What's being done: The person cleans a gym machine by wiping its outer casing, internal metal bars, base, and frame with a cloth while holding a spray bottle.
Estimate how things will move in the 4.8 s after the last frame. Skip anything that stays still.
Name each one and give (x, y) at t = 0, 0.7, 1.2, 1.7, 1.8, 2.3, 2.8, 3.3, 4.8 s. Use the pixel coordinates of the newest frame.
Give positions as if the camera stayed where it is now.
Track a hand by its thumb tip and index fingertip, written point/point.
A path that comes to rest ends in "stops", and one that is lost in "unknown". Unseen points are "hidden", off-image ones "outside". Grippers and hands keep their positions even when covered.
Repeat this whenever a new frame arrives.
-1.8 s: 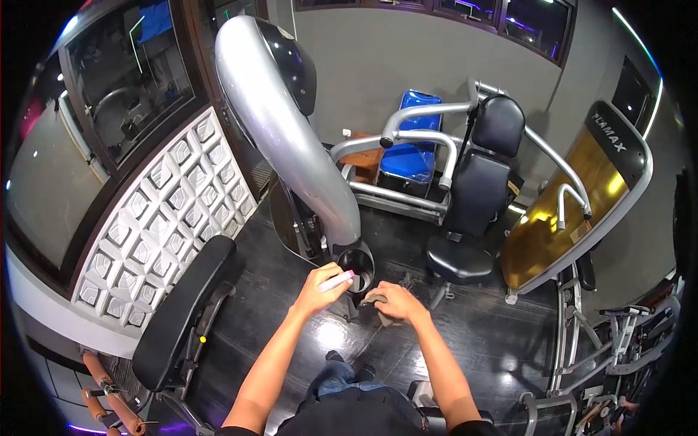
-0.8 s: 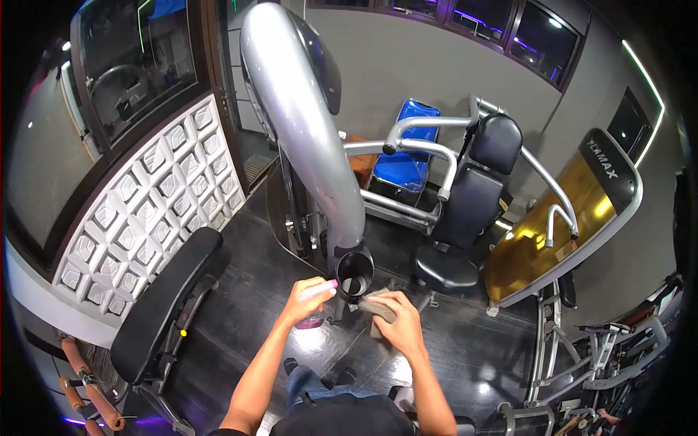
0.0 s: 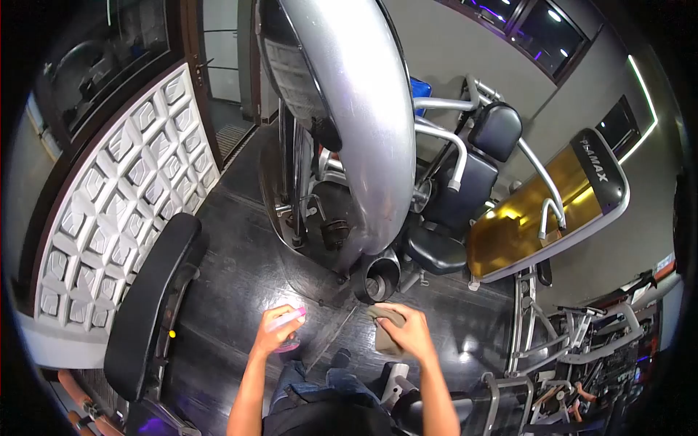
clear spray bottle with pink nozzle: (286, 328) (277, 327) (272, 329) (266, 326) (266, 326) (262, 325) (279, 328) (314, 331) (320, 349)
olive-grey cloth: (386, 330) (341, 317) (345, 306) (395, 306) (394, 297) (387, 277) (346, 277) (397, 270) (379, 304)
left hand: (303, 318)/(299, 321) (295, 323)/(290, 326) (290, 324)/(286, 327) (281, 320)/(279, 323) (281, 320)/(278, 323) (276, 318)/(273, 321) (294, 319)/(291, 323) (326, 318)/(323, 322) (330, 334)/(327, 338)
right hand: (380, 320)/(376, 306) (349, 312)/(358, 306) (343, 306)/(345, 295) (350, 301)/(352, 298) (349, 298)/(352, 297) (352, 279)/(351, 278) (359, 278)/(349, 268) (400, 274)/(388, 259) (368, 287)/(360, 282)

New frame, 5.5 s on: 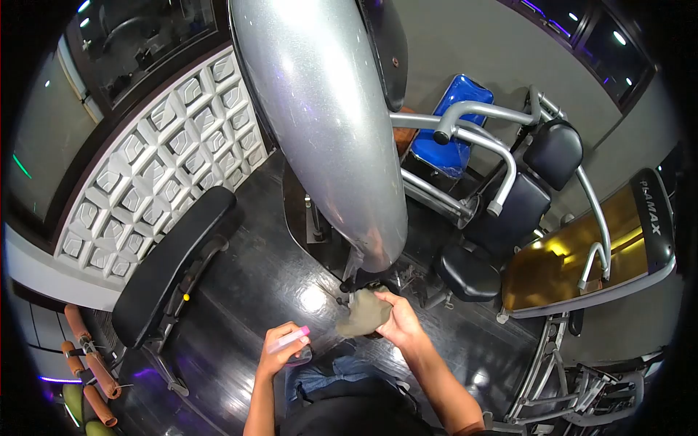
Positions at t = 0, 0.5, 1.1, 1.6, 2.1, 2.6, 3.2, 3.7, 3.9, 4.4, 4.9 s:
clear spray bottle with pink nozzle: (292, 347) (300, 347) (296, 344) (262, 303) (241, 282) (236, 279) (238, 280) (238, 280) (241, 278) (236, 271) (238, 258)
olive-grey cloth: (365, 313) (369, 313) (418, 301) (346, 312) (324, 287) (320, 278) (330, 250) (329, 265) (323, 265) (333, 278) (326, 264)
left hand: (307, 337)/(306, 339) (315, 338)/(313, 339) (311, 333)/(311, 334) (283, 298)/(279, 301) (259, 285)/(255, 287) (254, 280)/(251, 283) (254, 281)/(252, 283) (255, 281)/(253, 283) (256, 280)/(254, 282) (253, 275)/(252, 277) (252, 259)/(252, 262)
right hand: (378, 290)/(366, 288) (386, 293)/(373, 288) (437, 287)/(416, 274) (341, 309)/(352, 294) (342, 284)/(335, 274) (346, 278)/(341, 266) (349, 255)/(351, 243) (351, 263)/(350, 252) (355, 263)/(357, 257) (361, 278)/(359, 273) (335, 280)/(331, 256)

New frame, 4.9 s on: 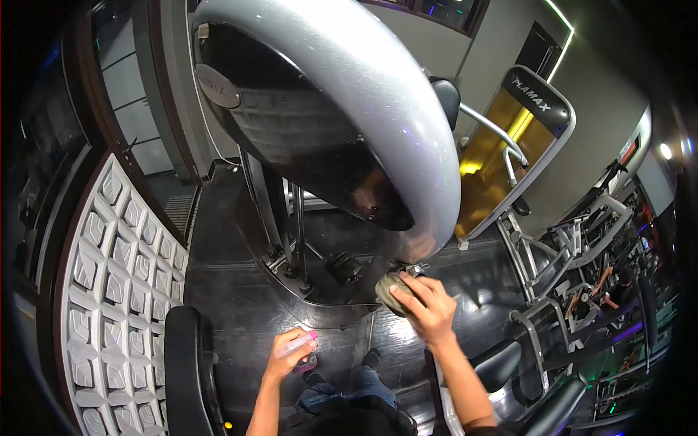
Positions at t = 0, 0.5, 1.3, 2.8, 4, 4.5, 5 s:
clear spray bottle with pink nozzle: (300, 351) (303, 346) (308, 351) (349, 339) (288, 312) (293, 306) (290, 316)
olive-grey cloth: (393, 292) (393, 296) (423, 284) (406, 286) (381, 264) (402, 269) (413, 283)
left hand: (314, 342)/(313, 345) (320, 340)/(316, 343) (323, 345)/(319, 349) (364, 328)/(363, 328) (307, 308)/(307, 311) (320, 302)/(316, 298) (315, 307)/(314, 305)
right hand: (404, 298)/(397, 284) (400, 292)/(386, 279) (388, 287)/(386, 277) (409, 286)/(407, 270) (388, 262)/(398, 256) (405, 257)/(431, 251) (405, 272)/(423, 265)

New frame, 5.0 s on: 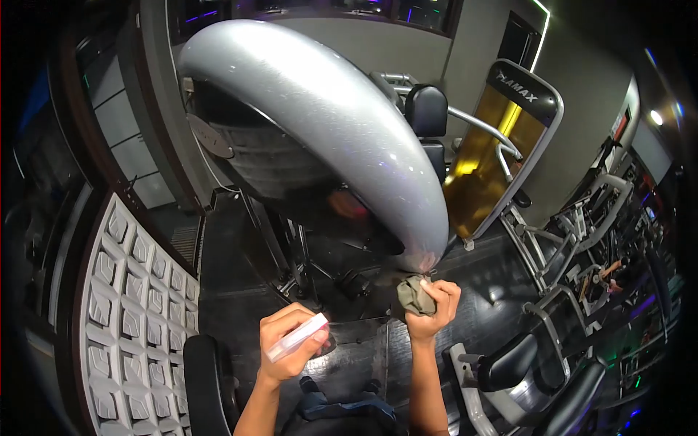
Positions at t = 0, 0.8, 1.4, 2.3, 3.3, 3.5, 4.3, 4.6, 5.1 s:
clear spray bottle with pink nozzle: (303, 339) (275, 304) (285, 276) (276, 280) (226, 219) (225, 213) (204, 201) (200, 180) (204, 180)
olive-grey cloth: (416, 295) (415, 288) (415, 276) (411, 282) (315, 253) (349, 262) (381, 247) (340, 174) (386, 225)
left hand: (325, 329)/(324, 326) (299, 306)/(300, 291) (298, 292)/(315, 262) (273, 283)/(301, 266) (224, 212)/(255, 206) (222, 207)/(255, 205) (195, 183)/(243, 186) (196, 160)/(240, 169) (197, 159)/(243, 168)
right hand: (407, 286)/(423, 278) (426, 276)/(446, 266) (410, 263)/(432, 245) (403, 275)/(416, 256) (324, 260)/(322, 232) (350, 258)/(364, 240) (380, 232)/(400, 210) (343, 185)/(363, 144) (384, 236)/(409, 197)

